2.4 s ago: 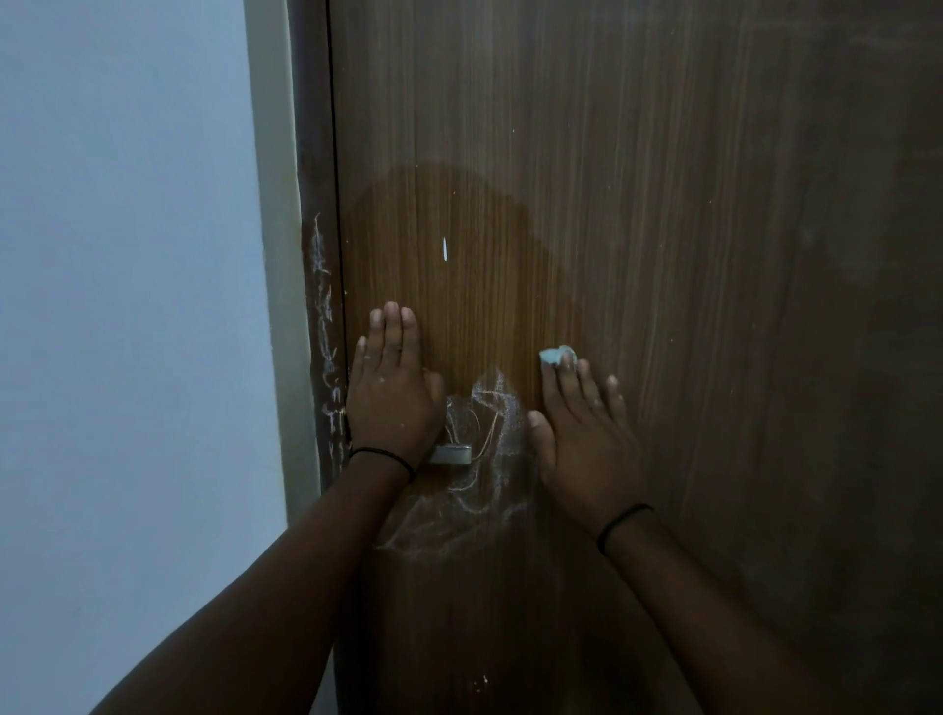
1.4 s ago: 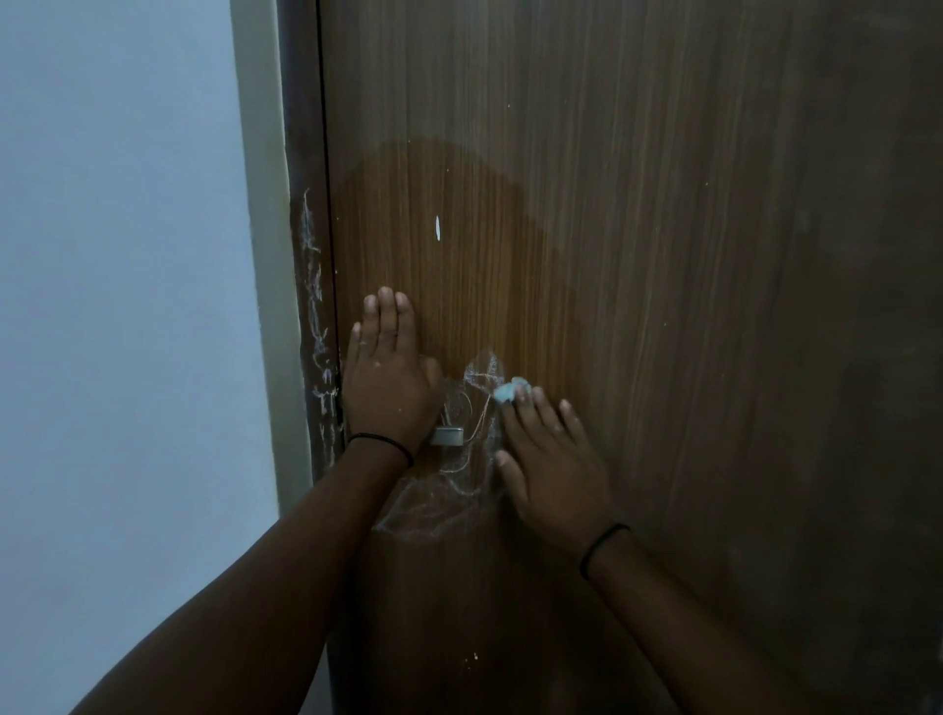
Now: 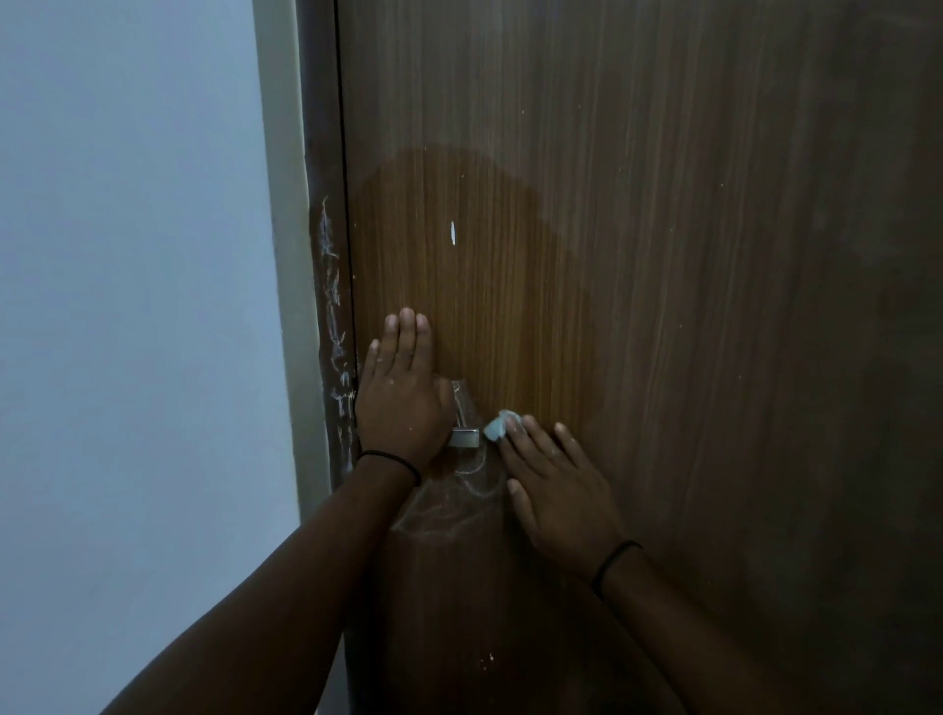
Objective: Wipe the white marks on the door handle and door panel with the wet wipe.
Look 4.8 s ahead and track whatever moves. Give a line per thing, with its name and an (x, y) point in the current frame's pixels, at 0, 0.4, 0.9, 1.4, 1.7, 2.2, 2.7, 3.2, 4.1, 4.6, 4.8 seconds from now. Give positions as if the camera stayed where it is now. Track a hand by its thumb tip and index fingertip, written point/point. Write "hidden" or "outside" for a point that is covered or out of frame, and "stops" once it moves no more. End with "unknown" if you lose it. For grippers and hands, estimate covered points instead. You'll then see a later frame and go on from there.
small crumpled pale blue wet wipe: (500, 426) (524, 441) (565, 390) (566, 413) (558, 396) (552, 398) (536, 422) (536, 412) (547, 451) (569, 443) (552, 435)
left hand: (433, 372)/(416, 318) (455, 382)/(448, 339) (547, 429)/(552, 391) (568, 435)/(555, 406) (558, 416)/(557, 404) (551, 420)/(550, 402) (536, 446)/(535, 428) (533, 432)/(534, 420) (555, 502)/(544, 466) (575, 496)/(560, 454) (565, 495)/(546, 448)
right hand: (514, 481)/(507, 434) (534, 494)/(528, 446) (564, 412)/(568, 397) (568, 398)/(575, 398) (605, 349)/(601, 328) (606, 333)/(629, 278) (608, 343)/(631, 290) (610, 343)/(633, 290) (612, 345)/(633, 293) (617, 346)/(634, 296) (621, 345)/(634, 295)

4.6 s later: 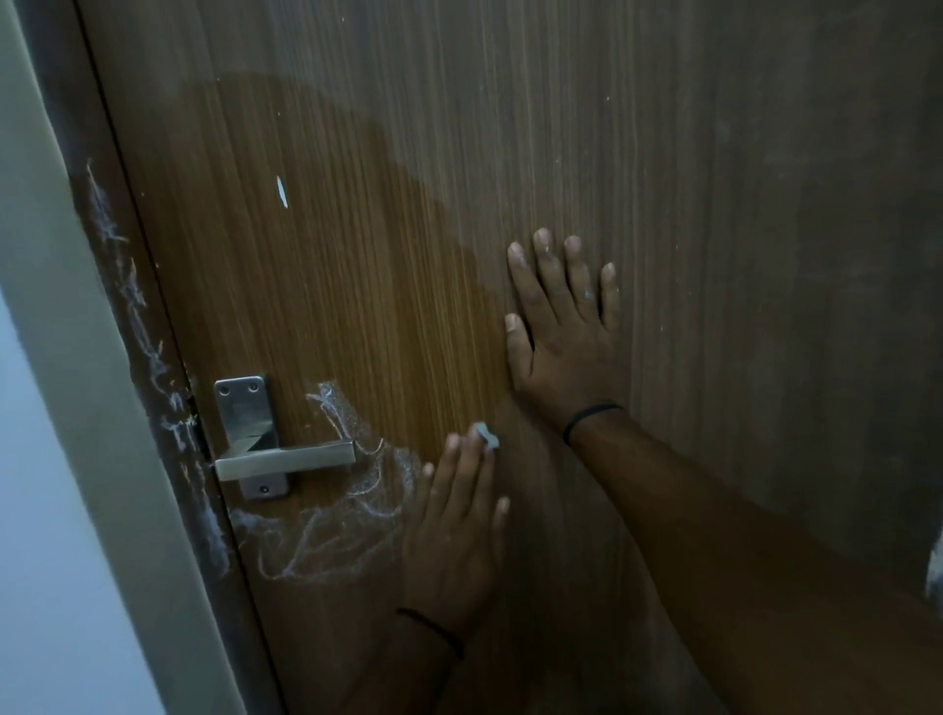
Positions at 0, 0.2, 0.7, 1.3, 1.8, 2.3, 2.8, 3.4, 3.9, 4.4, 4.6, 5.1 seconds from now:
small crumpled pale blue wet wipe: (485, 435) (463, 428) (443, 422) (390, 435) (332, 380) (316, 377) (371, 408) (402, 459) (401, 454) (456, 477) (466, 497) (405, 441)
left hand: (496, 498)/(476, 449) (485, 498)/(459, 445) (475, 494)/(441, 437) (419, 501)/(393, 446) (377, 446)/(332, 395) (376, 438)/(324, 391) (405, 478)/(373, 421) (425, 523)/(403, 469) (425, 522)/(401, 465) (467, 546)/(450, 490) (463, 562)/(454, 507) (426, 511)/(402, 456)
right hand: (519, 311)/(530, 247) (523, 309)/(529, 246) (520, 318)/(530, 253) (469, 397)/(487, 335) (469, 396)/(483, 336) (470, 396)/(484, 336) (470, 398)/(484, 336) (469, 398)/(483, 337) (485, 402)/(487, 345) stops

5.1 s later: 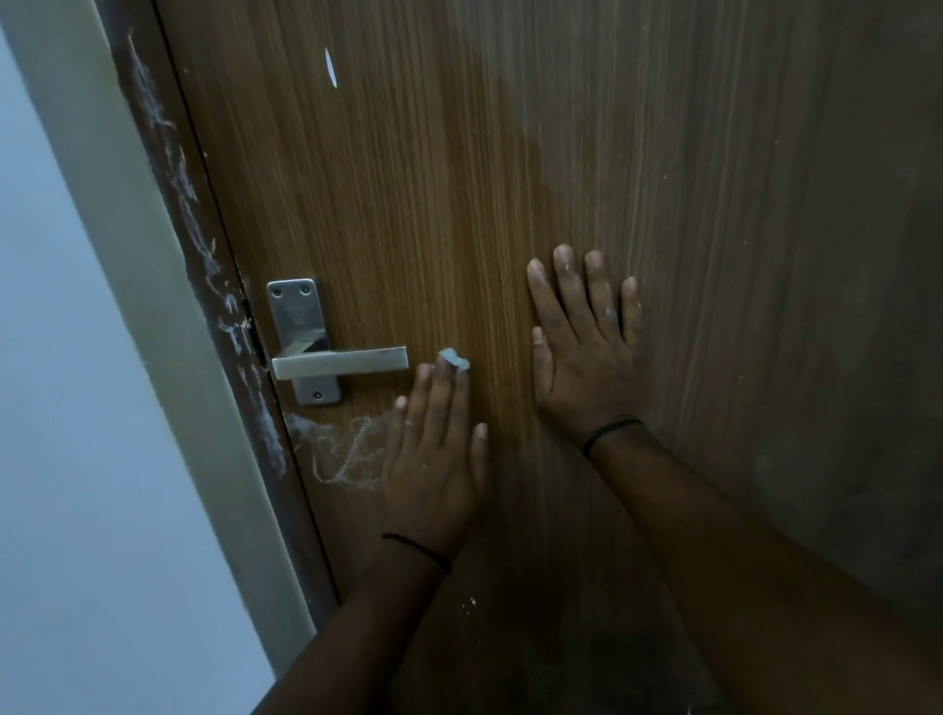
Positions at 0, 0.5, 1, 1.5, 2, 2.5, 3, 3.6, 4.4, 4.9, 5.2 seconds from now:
small crumpled pale blue wet wipe: (454, 358) (450, 428) (433, 400) (505, 462) (440, 407) (364, 410) (378, 440) (454, 492) (339, 480) (352, 447) (314, 425)
left hand: (474, 427)/(451, 372) (460, 491)/(445, 437) (455, 462)/(430, 408) (506, 527)/(500, 474) (453, 472)/(435, 418) (403, 468)/(371, 419) (409, 498)/(380, 449) (448, 550)/(445, 497) (380, 527)/(344, 483) (388, 503)/(358, 454) (360, 475)/(320, 432)
right hand: (546, 322)/(549, 263) (548, 326)/(551, 263) (546, 324)/(549, 263) (546, 326)/(551, 265) (545, 328)/(550, 264) (541, 332)/(548, 267) (446, 396)/(441, 340) (451, 392)/(444, 339) stops

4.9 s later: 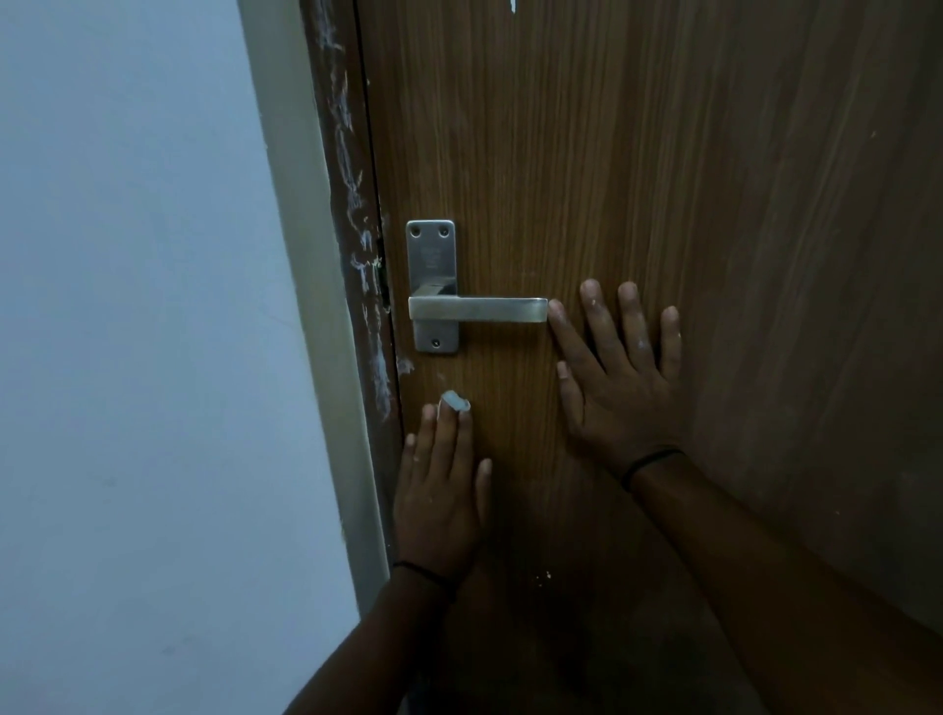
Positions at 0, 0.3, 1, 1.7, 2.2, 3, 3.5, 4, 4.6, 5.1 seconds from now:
small crumpled pale blue wet wipe: (454, 401) (421, 374) (380, 378) (373, 372) (376, 312) (366, 278) (365, 235) (367, 240) (379, 230) (381, 245)
left hand: (485, 462)/(459, 408) (460, 430)/(425, 382) (434, 427)/(390, 387) (426, 421)/(385, 374) (418, 382)/(385, 322) (420, 336)/(377, 289) (409, 305)/(370, 246) (389, 290)/(376, 259) (382, 249)/(376, 229) (393, 266)/(371, 244)
right hand: (566, 360)/(572, 301) (567, 359)/(573, 301) (566, 358)/(572, 301) (566, 360)/(572, 302) (565, 358)/(568, 299) (558, 249)/(551, 177) stops

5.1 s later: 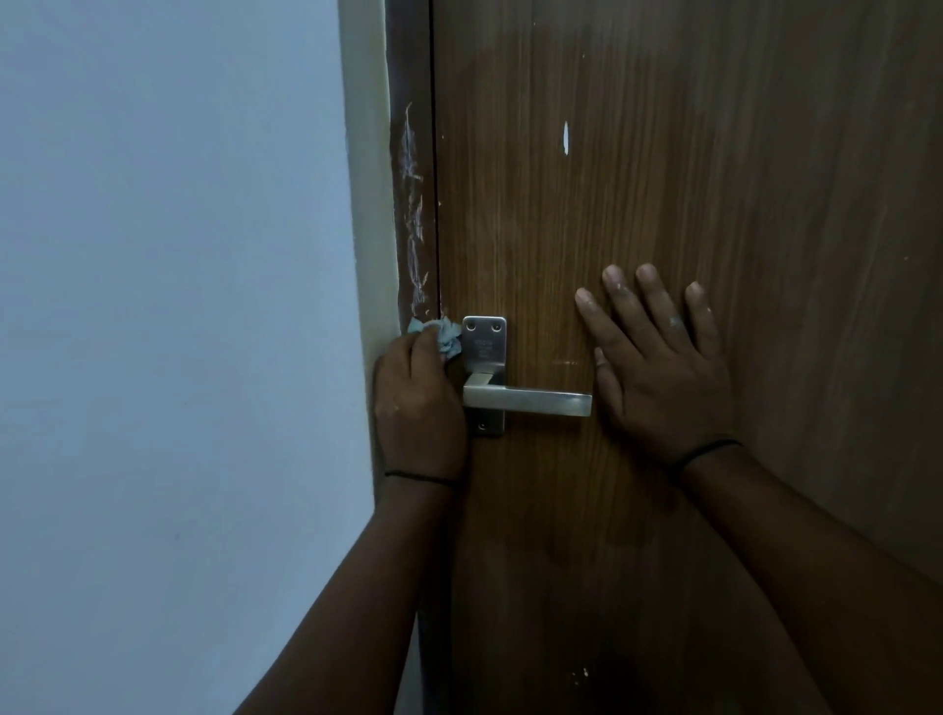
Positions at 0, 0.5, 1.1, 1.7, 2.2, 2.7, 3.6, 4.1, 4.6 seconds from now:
small crumpled pale blue wet wipe: (439, 336) (437, 356) (431, 299) (424, 295) (422, 320) (419, 281) (411, 144) (407, 61) (410, 155)
left hand: (449, 355)/(430, 334) (445, 385)/(437, 371) (440, 318)/(433, 319) (470, 371)/(431, 302) (453, 387)/(428, 316) (453, 344)/(434, 277) (471, 206)/(429, 152) (467, 125)/(417, 79) (475, 205)/(422, 158)
right hand: (603, 347)/(600, 286) (605, 347)/(600, 287) (603, 347)/(600, 288) (606, 347)/(601, 287) (605, 347)/(600, 288) (606, 349)/(601, 287) (561, 261)/(551, 198) stops

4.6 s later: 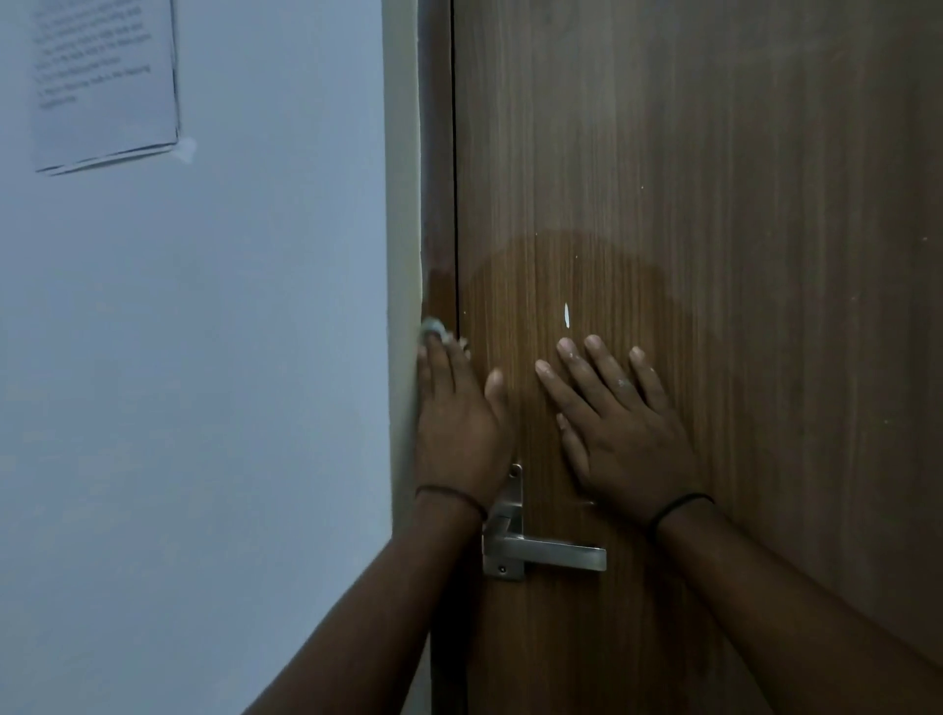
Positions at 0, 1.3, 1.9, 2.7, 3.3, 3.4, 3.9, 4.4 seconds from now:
small crumpled pale blue wet wipe: (438, 332) (457, 485) (552, 643) (580, 308) (662, 566) (605, 595) (543, 628) (670, 574)
left hand: (492, 371)/(448, 331) (478, 528)/(466, 477) (546, 656)/(550, 646) (607, 608)/(624, 620) (566, 636)/(585, 643) (550, 634)/(569, 642) (509, 637)/(521, 647) (564, 655)/(578, 666)
right hand: (566, 414)/(556, 358) (639, 510)/(611, 450) (560, 632)/(551, 586) (610, 335)/(586, 299) (657, 645)/(663, 566) (607, 674)/(604, 601) (550, 670)/(540, 639) (679, 568)/(675, 556)

